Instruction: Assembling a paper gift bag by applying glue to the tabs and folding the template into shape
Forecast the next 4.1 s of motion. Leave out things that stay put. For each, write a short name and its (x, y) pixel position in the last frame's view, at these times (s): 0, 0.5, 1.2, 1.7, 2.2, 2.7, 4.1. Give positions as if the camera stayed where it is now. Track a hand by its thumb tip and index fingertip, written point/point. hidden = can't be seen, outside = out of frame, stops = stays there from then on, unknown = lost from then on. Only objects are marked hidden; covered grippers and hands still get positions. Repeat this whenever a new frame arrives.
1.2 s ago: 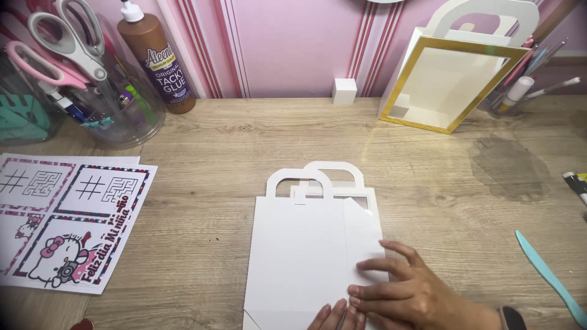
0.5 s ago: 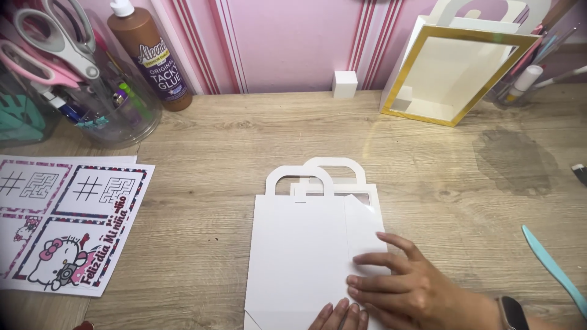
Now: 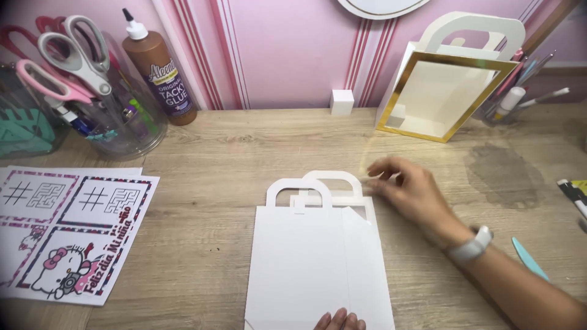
white paper gift bag template with handles: (318, 266) (318, 267) (319, 275) (387, 232) (403, 279) (372, 265) (361, 255)
right hand: (368, 189)/(368, 176) (363, 183)/(365, 166) (407, 256)/(397, 229) (447, 290)/(456, 240) (416, 193)/(406, 167) (358, 183)/(355, 190) (336, 179)/(333, 184)

